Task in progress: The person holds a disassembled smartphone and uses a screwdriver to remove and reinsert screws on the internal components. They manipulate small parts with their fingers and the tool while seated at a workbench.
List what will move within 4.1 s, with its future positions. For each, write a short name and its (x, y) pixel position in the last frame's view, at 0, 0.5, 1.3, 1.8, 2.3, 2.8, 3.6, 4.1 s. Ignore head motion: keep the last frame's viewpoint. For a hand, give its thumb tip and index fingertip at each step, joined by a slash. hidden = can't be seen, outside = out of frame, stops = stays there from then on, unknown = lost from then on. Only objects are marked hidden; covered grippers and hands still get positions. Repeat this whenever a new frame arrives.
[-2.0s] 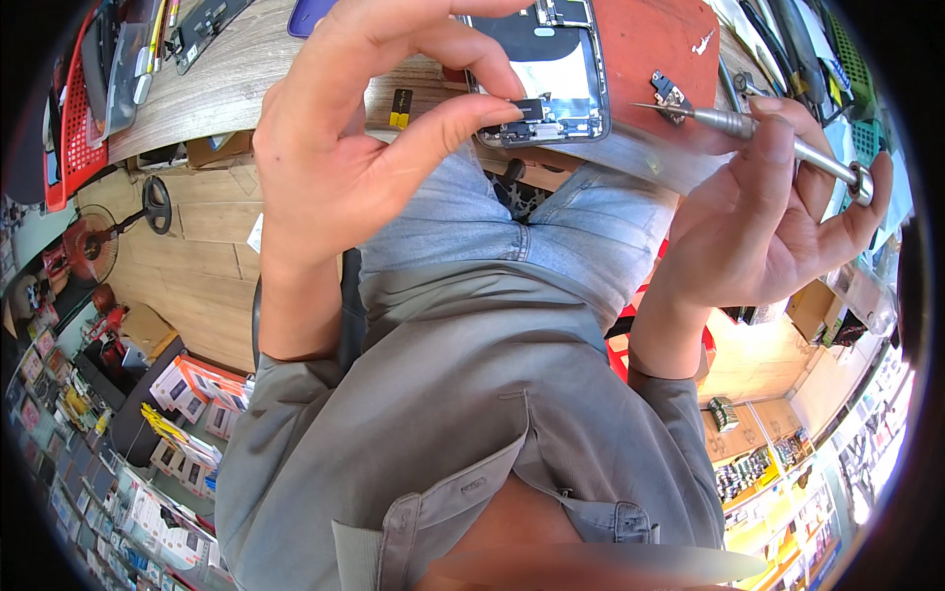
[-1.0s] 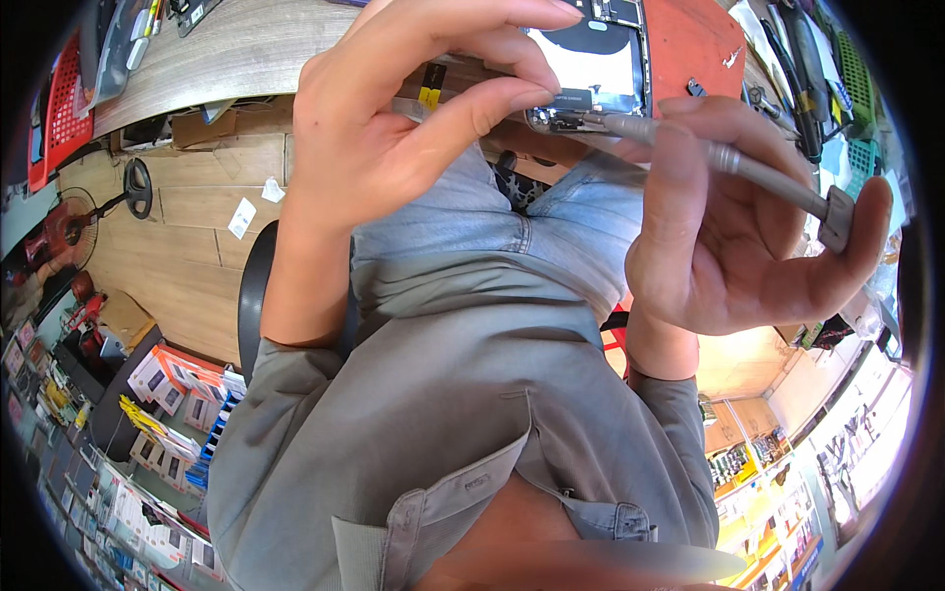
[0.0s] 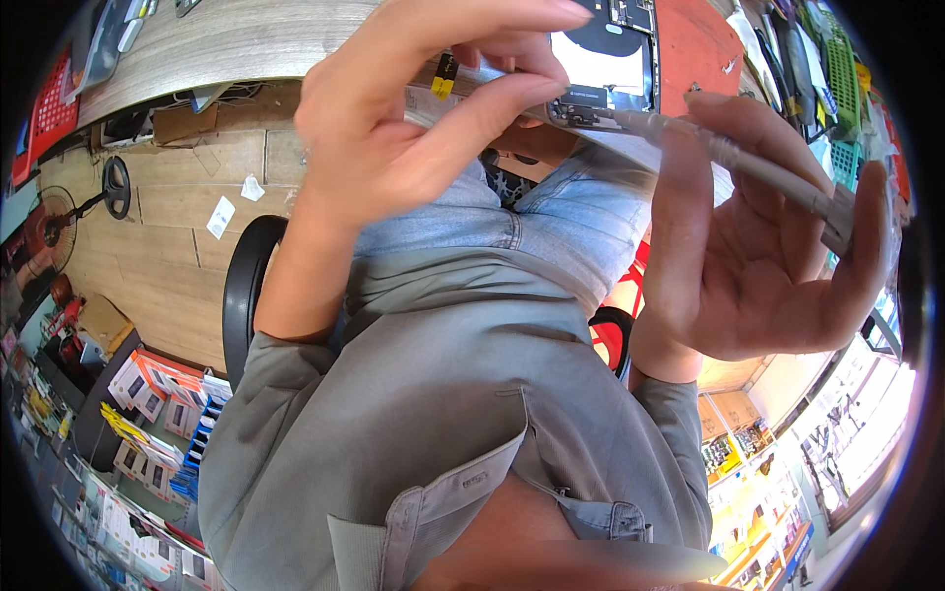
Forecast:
silver precision screwdriver: (723, 151) (736, 148) (748, 88) (739, 87) (730, 75) (725, 77) (735, 71) (740, 85)
disassembled smartphone: (605, 53) (602, 46) (618, 20) stops
left hand: (530, 97)/(564, 21) (531, 141)/(539, 80) (555, 38)/outside (579, 37)/outside (563, 32)/outside (566, 34)/outside stops

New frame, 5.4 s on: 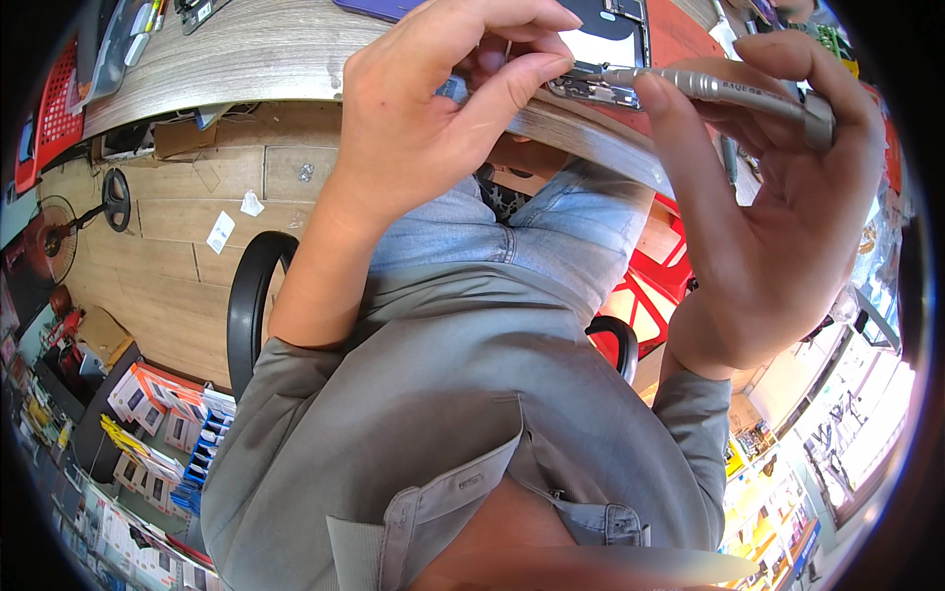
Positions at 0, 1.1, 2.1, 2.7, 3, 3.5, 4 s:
silver precision screwdriver: (715, 89) hidden hidden (645, 102) (667, 104) (689, 105) (788, 155)
left hand: (554, 61)/(558, 8) (548, 62)/(553, 3) (548, 64)/(558, 4) (551, 61)/outside (553, 58)/outside (542, 75)/(534, 0) (547, 98)/(546, 10)
right hand: (655, 98)/(765, 40) (624, 142)/(590, 100) (580, 114)/(581, 84) (580, 110)/(594, 89) (604, 104)/(610, 93) (631, 89)/(628, 73) (869, 150)/(841, 70)

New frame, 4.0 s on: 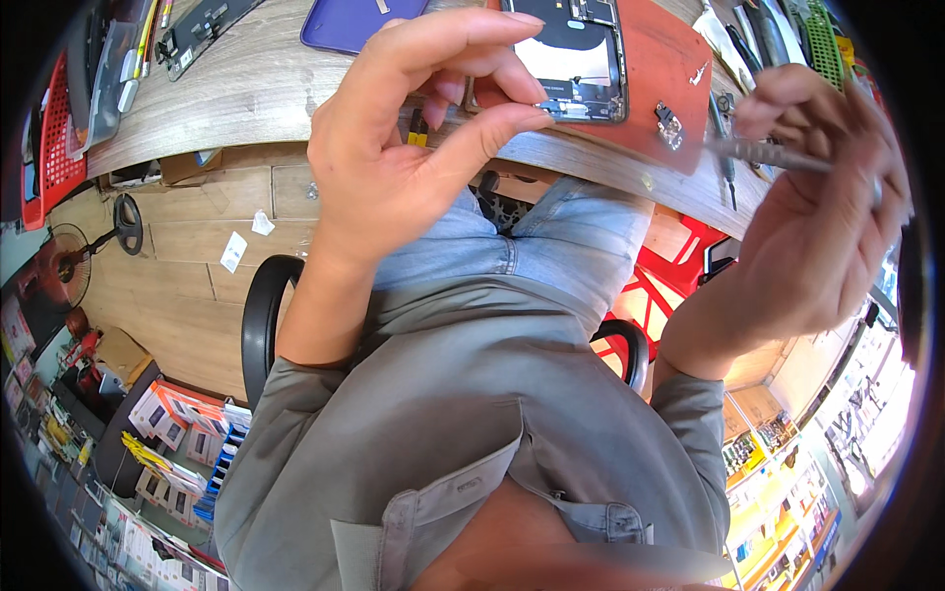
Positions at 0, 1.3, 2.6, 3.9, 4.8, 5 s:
silver precision screwdriver: (780, 157) (710, 163) (700, 140) (696, 140) stops
left hand: (522, 119)/(506, 30) (524, 118)/(477, 7) (484, 117)/outside (470, 113)/outside (483, 110)/(459, 6) unknown
right hand: (869, 145)/(833, 55) (846, 193)/(765, 129) (797, 102)/(695, 136) (809, 110)/(692, 129) (793, 99)/(695, 134) (795, 96)/(692, 117)

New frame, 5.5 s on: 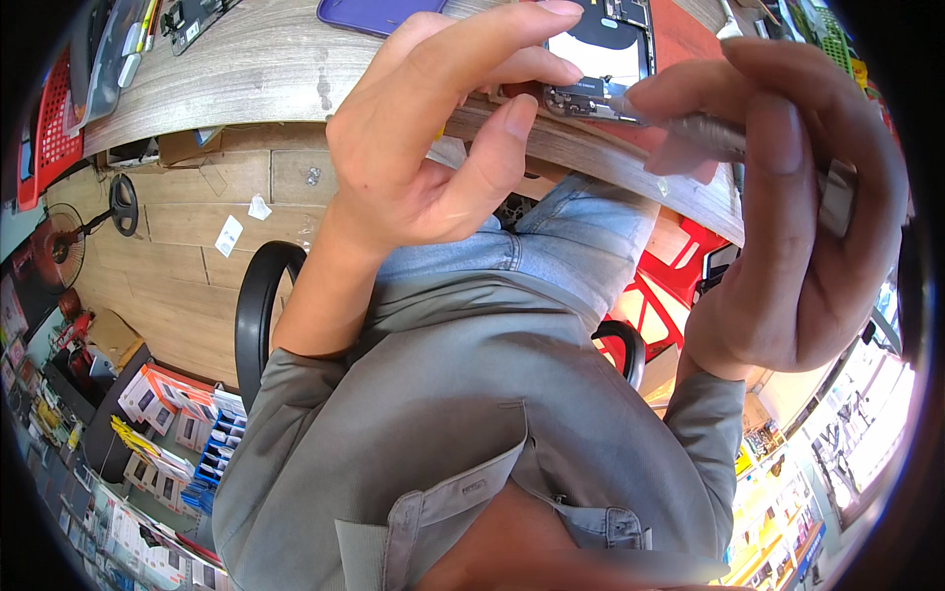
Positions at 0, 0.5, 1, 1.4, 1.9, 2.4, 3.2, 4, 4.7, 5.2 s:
silver precision screwdriver: (721, 137) (718, 125) (716, 114) (699, 107) (735, 107) (715, 99) (713, 94) (712, 89) (750, 140) (764, 147)
disassembled smartphone: (602, 44) (603, 46) (604, 47) (602, 45) (601, 45) (596, 44) (600, 43) (594, 40) (608, 50) (630, 58)
left hand: (516, 87)/outside (524, 98)/(593, 12) (522, 90)/(576, 3) (525, 95)/(566, 8) (522, 88)/outside (528, 87)/outside (518, 89)/outside (525, 81)/outside (540, 117)/(559, 13) (617, 80)/(633, 57)

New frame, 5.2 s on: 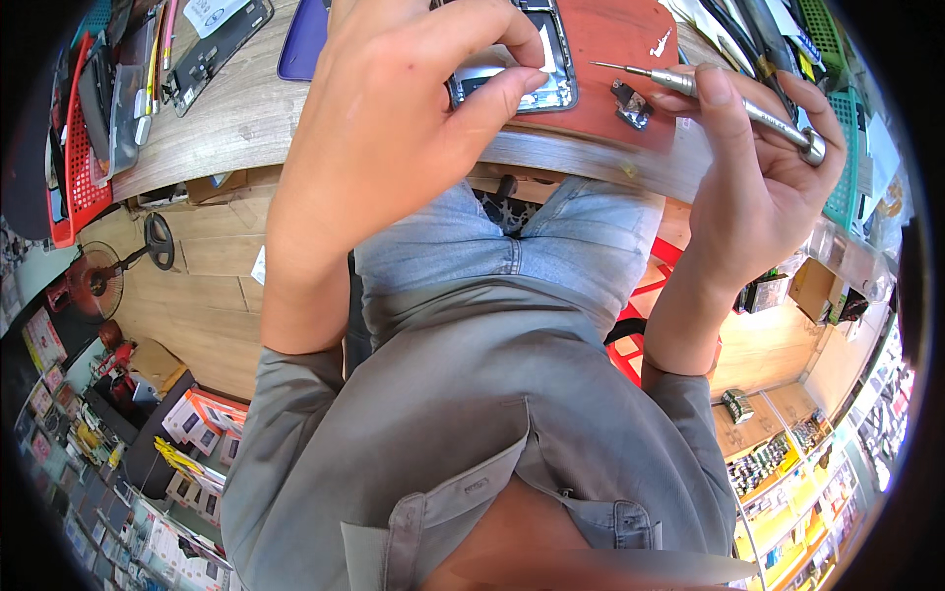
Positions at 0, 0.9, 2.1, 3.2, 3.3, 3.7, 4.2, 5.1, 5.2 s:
silver precision screwdriver: (723, 98) (740, 107) (701, 125) (699, 142) (696, 134) (689, 120) (684, 118) (660, 91) (656, 90)
disassembled smartphone: (529, 44) (527, 49) (520, 48) (526, 48) (525, 49) (525, 48) (521, 48) (509, 48) (513, 45)
left hand: (525, 70)/(527, 43) (528, 76)/(538, 54) (521, 98)/(547, 22) (532, 94)/(597, 6) (529, 96)/outside (467, 89)/outside (466, 83)/outside (477, 89)/outside (478, 95)/outside
right hand: (709, 84)/(771, 77) (727, 95)/(785, 84) (680, 107)/(762, 86) (638, 123)/(799, 94) (636, 123)/(794, 87) (630, 113)/(788, 69) (626, 111)/(775, 57) (610, 98)/outside (609, 96)/outside

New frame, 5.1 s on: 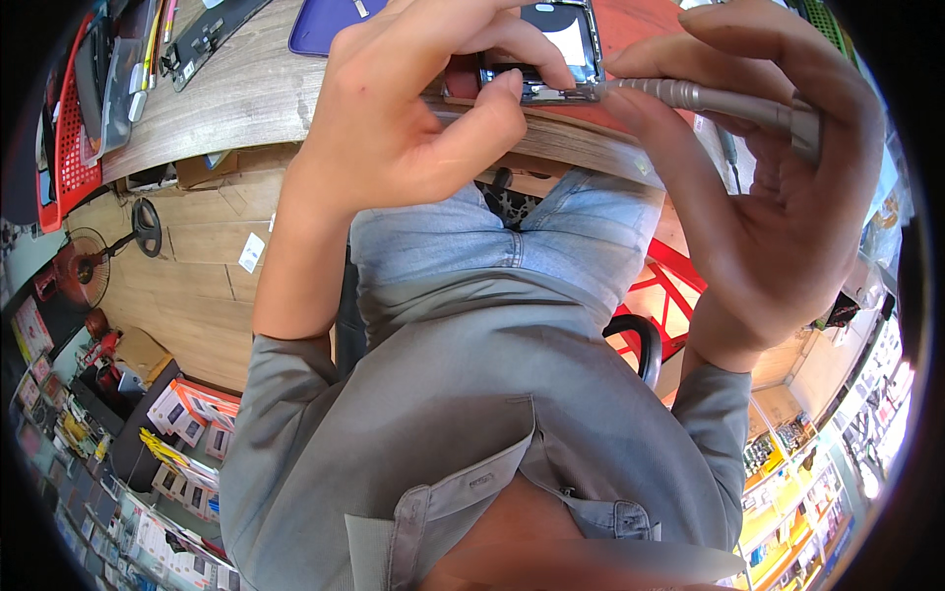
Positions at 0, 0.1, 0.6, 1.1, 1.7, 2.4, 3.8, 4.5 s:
silver precision screwdriver: (700, 98) (696, 96) (686, 83) (684, 75) (683, 64) (689, 65) (690, 69) (830, 176)
disassembled smartphone: (549, 37) (551, 34) (533, 37) (524, 37) (520, 37) (532, 38) (536, 42) (556, 37)
left hand: (509, 75)/outside (510, 81)/outside (508, 83)/outside (490, 54)/outside (488, 59)/outside (497, 67)/outside (494, 81)/outside (524, 59)/outside
right hand: (647, 98)/(774, 7) (647, 96)/outside (639, 85)/outside (635, 77)/outside (631, 66)/outside (636, 59)/outside (632, 54)/outside unknown

